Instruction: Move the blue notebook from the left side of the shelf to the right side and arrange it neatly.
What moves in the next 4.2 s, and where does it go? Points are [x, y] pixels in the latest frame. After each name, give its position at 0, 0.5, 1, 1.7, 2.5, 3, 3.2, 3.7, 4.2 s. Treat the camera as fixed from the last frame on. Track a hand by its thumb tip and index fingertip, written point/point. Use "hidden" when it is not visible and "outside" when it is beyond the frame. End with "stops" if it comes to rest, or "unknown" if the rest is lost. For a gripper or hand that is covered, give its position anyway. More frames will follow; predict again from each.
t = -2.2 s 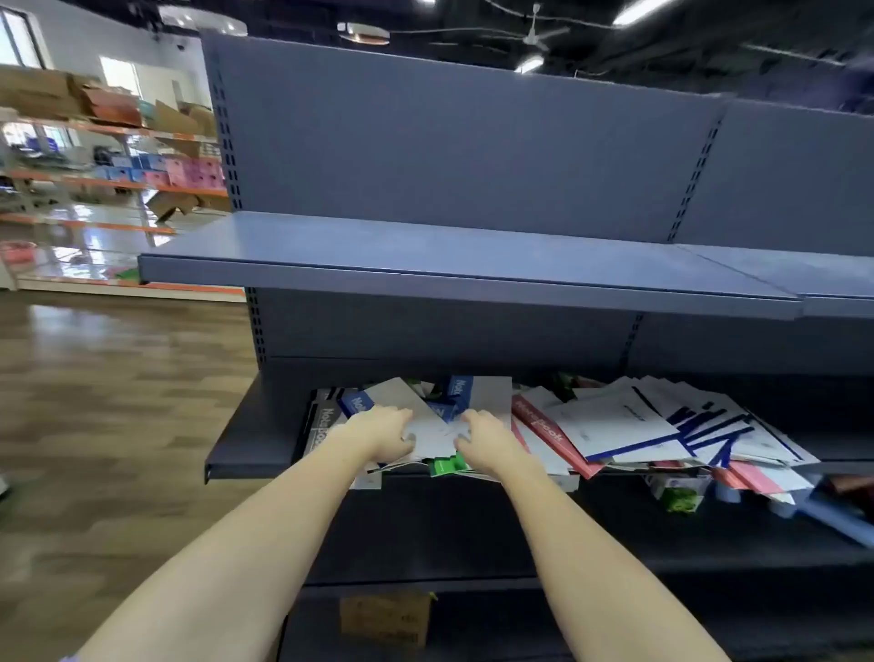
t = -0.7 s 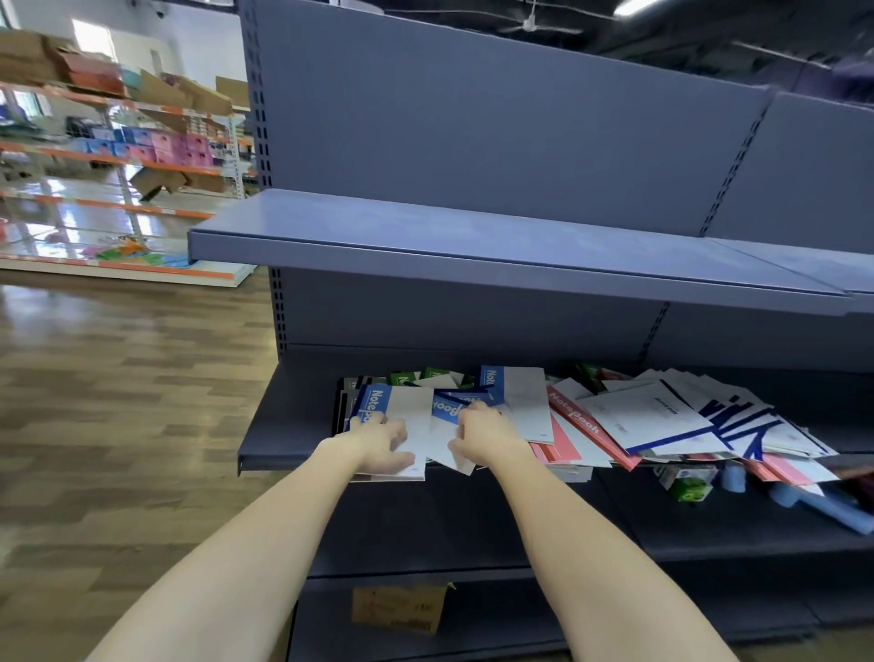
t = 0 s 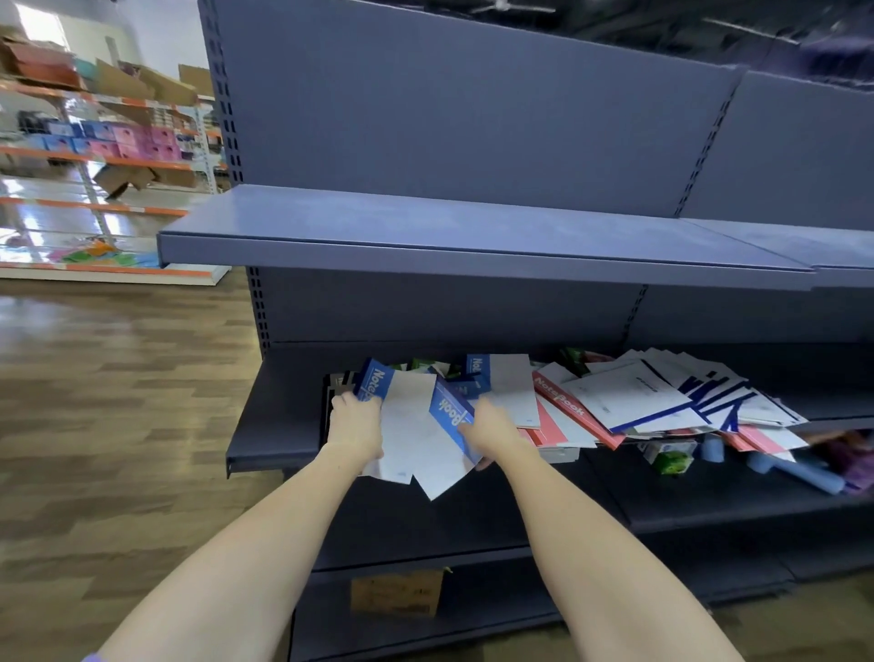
blue and white notebook: [393, 420] [441, 427] [579, 442] [780, 501] outside outside outside outside outside
blue and white notebook: [448, 440] [491, 457] [654, 476] outside outside outside outside outside outside
left hand: [376, 450]/[369, 403] [406, 433]/[407, 384] [556, 454]/[565, 411] [755, 488]/[746, 459] [873, 414]/outside outside outside outside outside
right hand: [464, 427]/[476, 418] [517, 443]/[518, 435] [701, 486]/[692, 469] outside outside outside outside outside outside

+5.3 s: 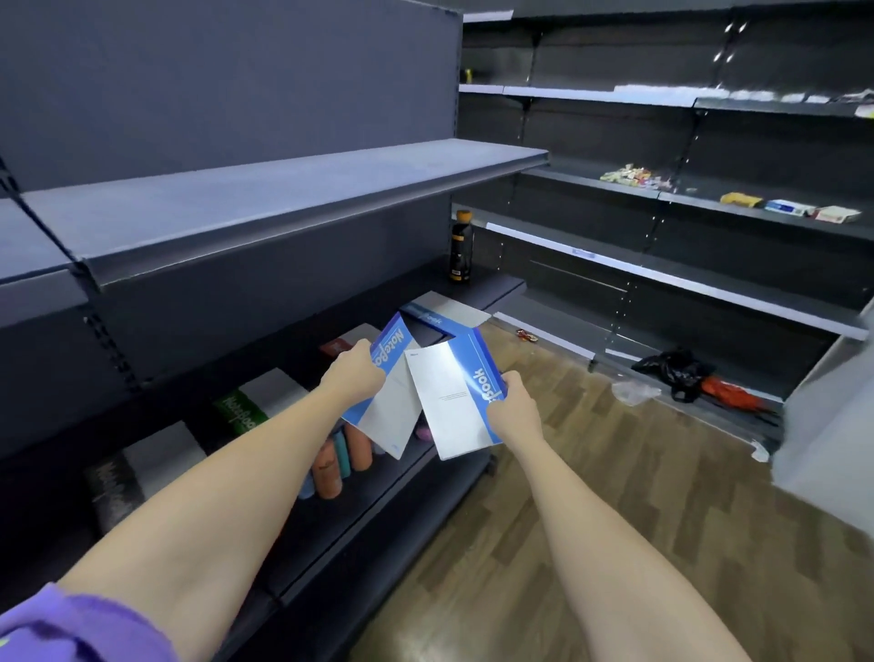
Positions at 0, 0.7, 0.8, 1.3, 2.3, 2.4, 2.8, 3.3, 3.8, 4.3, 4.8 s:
blue and white notebook: [389, 386] [451, 332] [447, 327] [427, 306] [441, 289] [447, 286] [465, 283] [474, 285] [477, 279] [483, 283] [488, 283]
blue and white notebook: [456, 393] [474, 339] [465, 336] [454, 319] [431, 307] [430, 310] [441, 309] [448, 320] [451, 321] [454, 311] [456, 308]
left hand: [372, 368]/[365, 361] [413, 331]/[407, 328] [410, 327]/[405, 325] [396, 311]/[392, 311] [387, 309]/[376, 309] [393, 309]/[382, 308] [408, 311]/[395, 305] [413, 309]/[403, 310] [413, 309]/[402, 307] [423, 308]/[404, 305] [430, 312]/[418, 305]
right hand: [485, 395]/[499, 385] [503, 344]/[499, 337] [492, 343]/[487, 334] [484, 329]/[468, 310] [450, 292]/[442, 294] [452, 297]/[442, 297] [460, 302]/[456, 305] [465, 298]/[457, 298] [464, 294]/[455, 291] [460, 303]/[445, 299] [469, 307]/[454, 307]

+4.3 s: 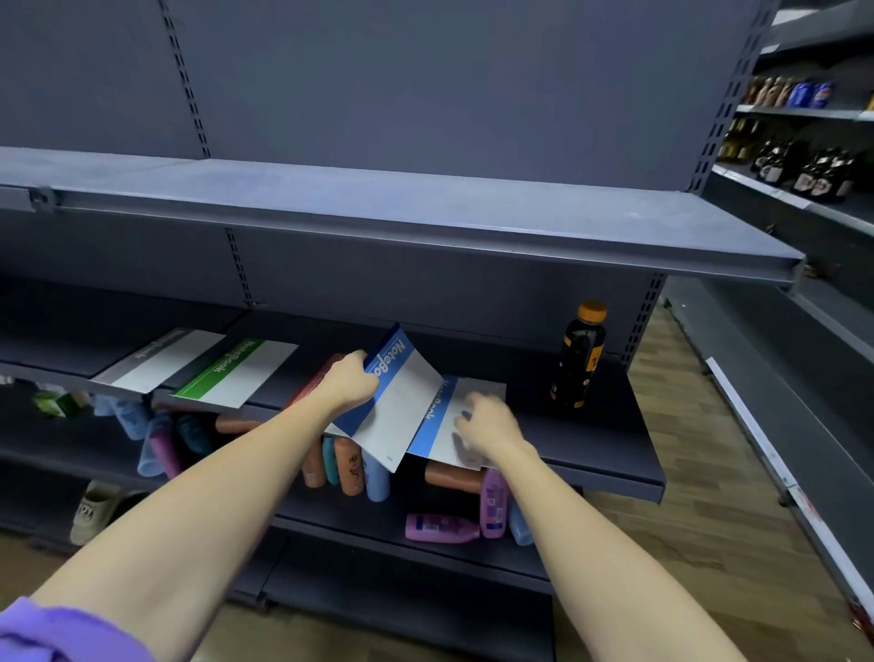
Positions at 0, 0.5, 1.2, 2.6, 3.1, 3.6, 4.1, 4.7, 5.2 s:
blue and white notebook: [389, 397] [407, 405] [465, 422] stops
left hand: [366, 378]/[370, 363] [381, 390]/[390, 375] [432, 414]/[424, 399] [59, 447]/[68, 428] outside outside outside outside outside
right hand: [465, 418]/[469, 401] [481, 434]/[479, 420] [504, 426]/[497, 411] [124, 451]/[133, 430] outside outside outside outside outside

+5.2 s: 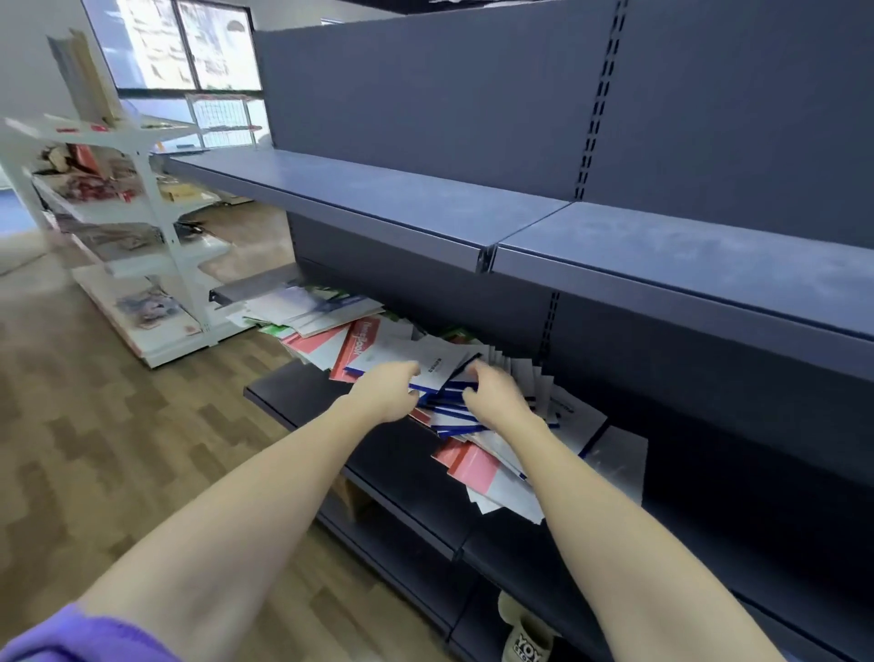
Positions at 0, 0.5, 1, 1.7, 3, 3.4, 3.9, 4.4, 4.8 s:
blue and white notebook: [417, 362] [409, 361] [395, 343] [392, 352] outside outside outside outside hidden
blue and white notebook: hidden hidden [429, 384] [419, 375] outside outside outside hidden hidden
left hand: [411, 391]/[415, 372] [433, 378]/[415, 358] [409, 371]/[408, 362] [388, 352]/[403, 348] outside outside outside unknown
right hand: [473, 391]/[468, 373] [464, 362]/[459, 344] [444, 377]/[461, 358] [432, 372]/[451, 375] outside outside unknown

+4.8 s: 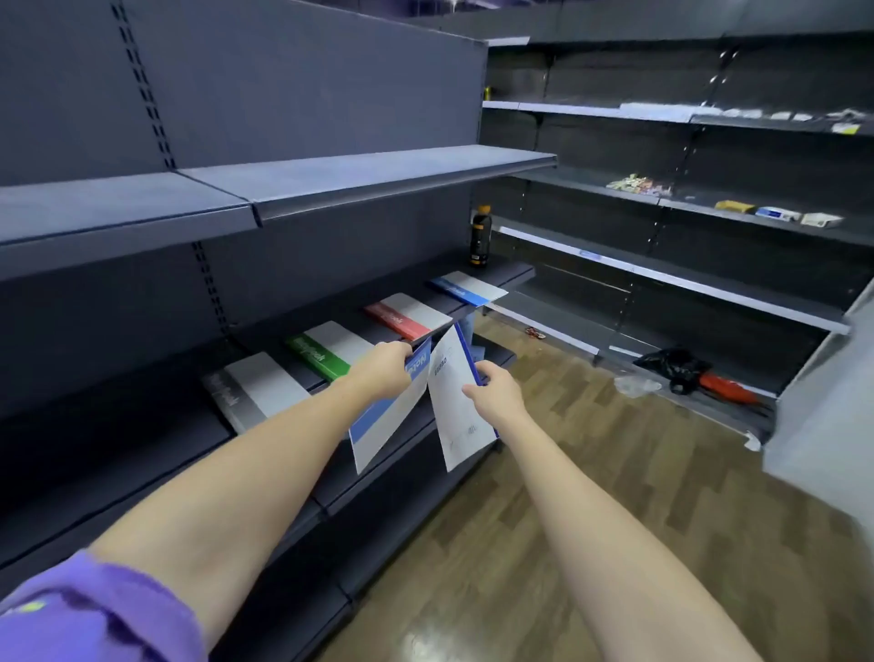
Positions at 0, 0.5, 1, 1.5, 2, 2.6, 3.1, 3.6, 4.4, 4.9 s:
blue and white notebook: [391, 407] [459, 367] [469, 309] [467, 284] [471, 270] [471, 274] [459, 270] [455, 276] [461, 270] [463, 271]
blue and white notebook: [460, 396] [512, 355] [506, 302] [485, 273] [485, 271] [486, 262] [459, 240] [469, 280] [475, 277] [477, 275]
left hand: [396, 371]/[404, 373] [465, 335]/[469, 335] [465, 278]/[466, 278] [454, 256]/[456, 258] [458, 242]/[457, 246] [452, 250]/[454, 250] [445, 243]/[437, 247] [437, 257]/[439, 256] [444, 247]/[444, 246] [443, 251]/[443, 251]
right hand: [468, 386]/[465, 373] [524, 344]/[517, 333] [514, 289]/[507, 281] [492, 266]/[494, 266] [482, 254]/[472, 252] [492, 250]/[478, 246] [476, 234]/[463, 224] [490, 273]/[482, 279] [485, 298]/[474, 296] [470, 277]/[468, 274]

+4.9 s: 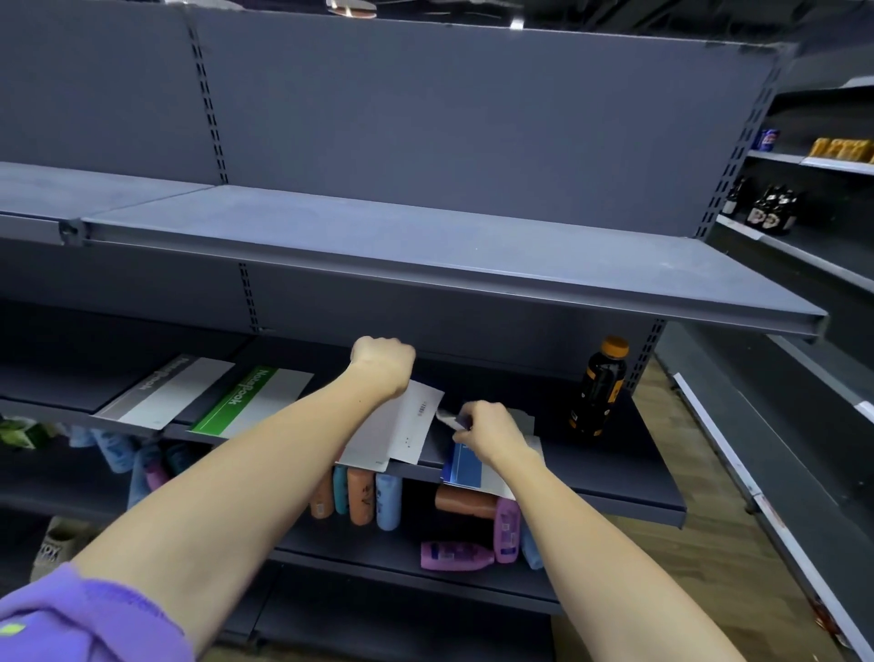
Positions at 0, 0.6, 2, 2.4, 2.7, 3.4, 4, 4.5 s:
blue and white notebook: [403, 418] [390, 425] [404, 441] [411, 442] [419, 449] [459, 477] [507, 443] [488, 445]
blue and white notebook: [478, 440] [478, 447] [489, 444] [490, 445] [498, 443] hidden hidden hidden
left hand: [378, 371]/[392, 371] [369, 399]/[400, 374] [417, 432]/[422, 424] [438, 430]/[430, 416] [429, 433]/[423, 417] [460, 427]/[460, 424] [468, 468]/[474, 448] [471, 477]/[459, 466]
right hand: [456, 434]/[463, 429] [468, 453]/[468, 459] [469, 480]/[473, 460] [468, 448]/[462, 458] [455, 461]/[463, 453] [493, 438]/[497, 422] [511, 461]/[506, 449] [501, 455]/[494, 451]

